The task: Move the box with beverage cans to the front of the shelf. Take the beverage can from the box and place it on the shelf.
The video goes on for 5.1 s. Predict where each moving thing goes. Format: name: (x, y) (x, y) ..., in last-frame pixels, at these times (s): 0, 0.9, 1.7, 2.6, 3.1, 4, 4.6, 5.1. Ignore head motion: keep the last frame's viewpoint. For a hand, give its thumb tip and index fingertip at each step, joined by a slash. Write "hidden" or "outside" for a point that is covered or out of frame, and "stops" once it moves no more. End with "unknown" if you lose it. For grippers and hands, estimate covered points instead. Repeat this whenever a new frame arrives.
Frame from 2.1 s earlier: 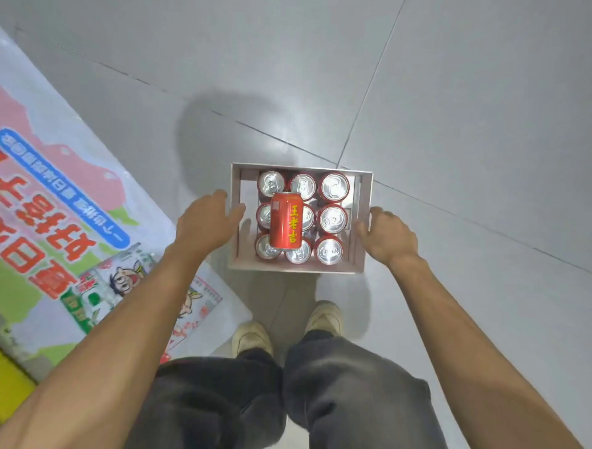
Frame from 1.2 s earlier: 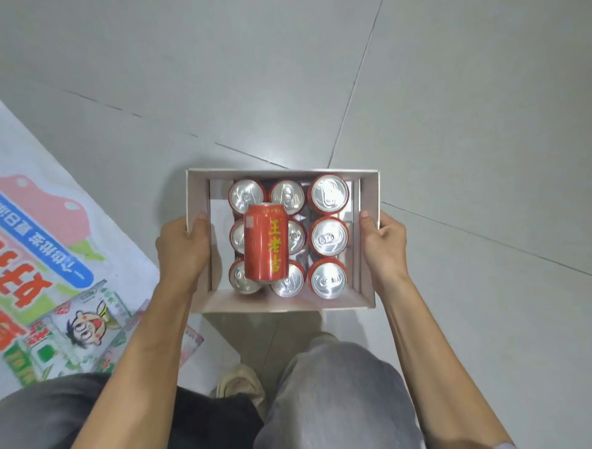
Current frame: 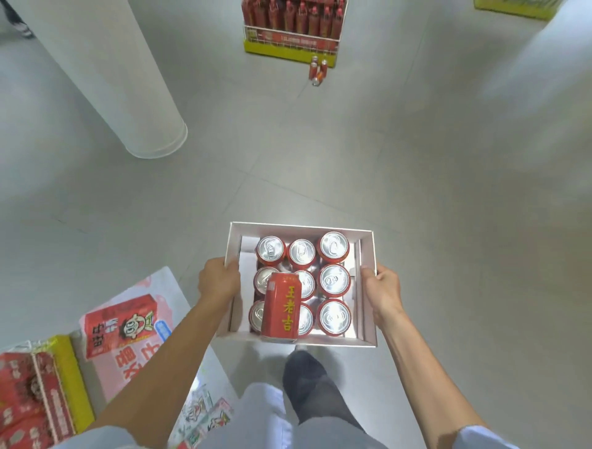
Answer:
white cardboard box: (300, 284) (288, 110) outside outside outside (276, 46) (280, 45) (279, 39)
red beverage can: (282, 306) (277, 135) (279, 21) outside outside (273, 66) (277, 65) (277, 61)
red beverage can: (334, 280) (313, 120) (306, 5) outside outside (286, 63) (290, 61) (289, 58)
red beverage can: (270, 251) (271, 104) outside outside outside (272, 55) (276, 54) (276, 50)
red beverage can: (333, 247) (314, 101) outside outside outside (287, 56) (291, 55) (290, 52)
red beverage can: (264, 280) (264, 124) (267, 15) outside outside (269, 66) (273, 65) (273, 62)
red beverage can: (302, 254) (292, 104) outside outside outside (279, 55) (283, 54) (282, 50)
red beverage can: (257, 316) (259, 139) (266, 24) outside outside (267, 69) (271, 68) (271, 64)
red beverage can: (334, 317) (311, 134) (307, 9) outside outside (283, 59) (287, 57) (286, 52)
left hand: (233, 259)/(238, 272) (244, 106)/(247, 115) (251, 3)/(248, 13) outside outside (263, 57)/(263, 61) (267, 56)/(267, 58) (269, 53)/(265, 56)
right hand: (362, 268)/(356, 275) (332, 121)/(331, 130) (319, 3)/(318, 13) outside outside (294, 64)/(292, 65) (298, 63)/(296, 65) (295, 59)/(297, 62)

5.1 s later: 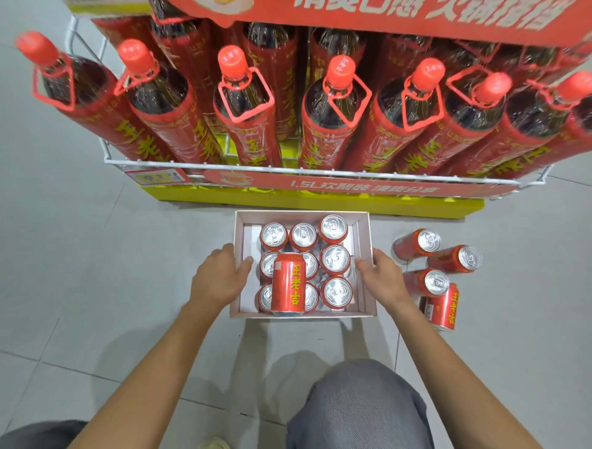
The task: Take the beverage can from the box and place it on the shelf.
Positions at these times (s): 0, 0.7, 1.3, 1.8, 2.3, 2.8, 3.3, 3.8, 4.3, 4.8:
white cardboard box: (302, 265) (317, 247) stops
red beverage can: (289, 283) (292, 266) (302, 222) hidden hidden hidden hidden hidden hidden hidden
red beverage can: (335, 260) (334, 260) (372, 223) hidden hidden hidden hidden hidden hidden hidden
red beverage can: (265, 298) (266, 304) (269, 315) stops
left hand: (248, 257)/(232, 258) (305, 274)/(277, 260) (326, 217)/(291, 180) unknown
right hand: (359, 258)/(360, 252) (328, 271)/(343, 252) (360, 223)/(379, 218) unknown

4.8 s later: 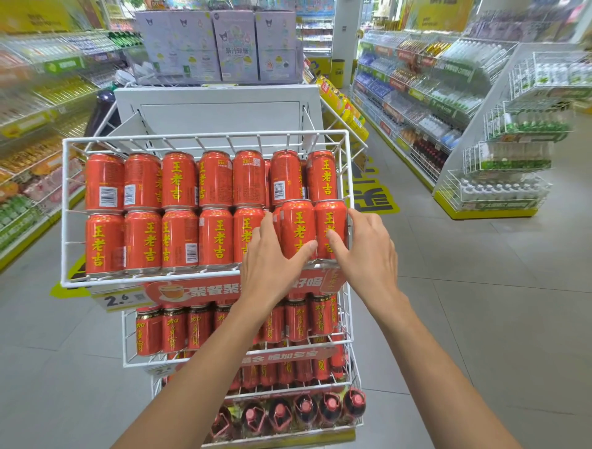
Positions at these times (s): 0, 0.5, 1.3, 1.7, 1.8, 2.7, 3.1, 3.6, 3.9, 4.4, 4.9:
red beverage can: outside outside outside outside outside outside outside (158, 303) (214, 244) (221, 239) (225, 236)
red beverage can: outside outside outside outside outside outside outside (215, 301) (257, 243) (260, 238) (263, 236)
left hand: (315, 240)/(269, 210) (287, 338)/(264, 285) outside outside outside outside outside (163, 285)/(148, 285) (228, 215)/(194, 230) (238, 202)/(201, 225) (235, 194)/(209, 222)
right hand: (329, 230)/(346, 210) (307, 308)/(327, 255) outside outside outside outside outside/(200, 439) (187, 304)/(218, 274) (236, 229)/(260, 221) (240, 220)/(266, 221) (247, 218)/(277, 204)

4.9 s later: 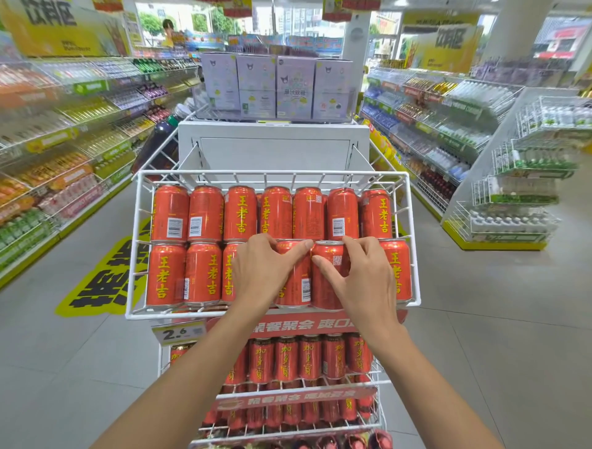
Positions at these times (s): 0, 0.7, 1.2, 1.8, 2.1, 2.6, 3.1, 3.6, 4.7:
left hand: (313, 233)/(280, 259) (305, 256)/(289, 261) (312, 256)/(283, 258) (297, 270)/(273, 270) (290, 324)/(261, 299) outside outside outside outside
right hand: (319, 256)/(345, 243) (318, 254)/(344, 243) (318, 256)/(344, 242) (328, 261)/(340, 245) (337, 288)/(351, 249) outside outside outside outside

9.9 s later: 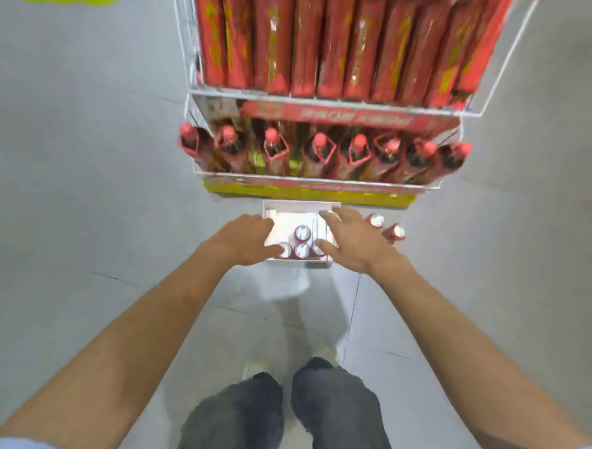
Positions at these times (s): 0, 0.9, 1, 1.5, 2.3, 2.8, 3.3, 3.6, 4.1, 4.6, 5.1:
red beverage can: (284, 250) (284, 249) (284, 244) (283, 234) hidden hidden hidden hidden hidden hidden hidden
left hand: (281, 246)/(264, 231) (289, 252)/(283, 244) (288, 245)/(282, 240) (288, 229)/(282, 217) unknown
right hand: (322, 240)/(327, 212) (312, 250)/(319, 234) (312, 247)/(320, 233) (315, 237)/(321, 232) unknown

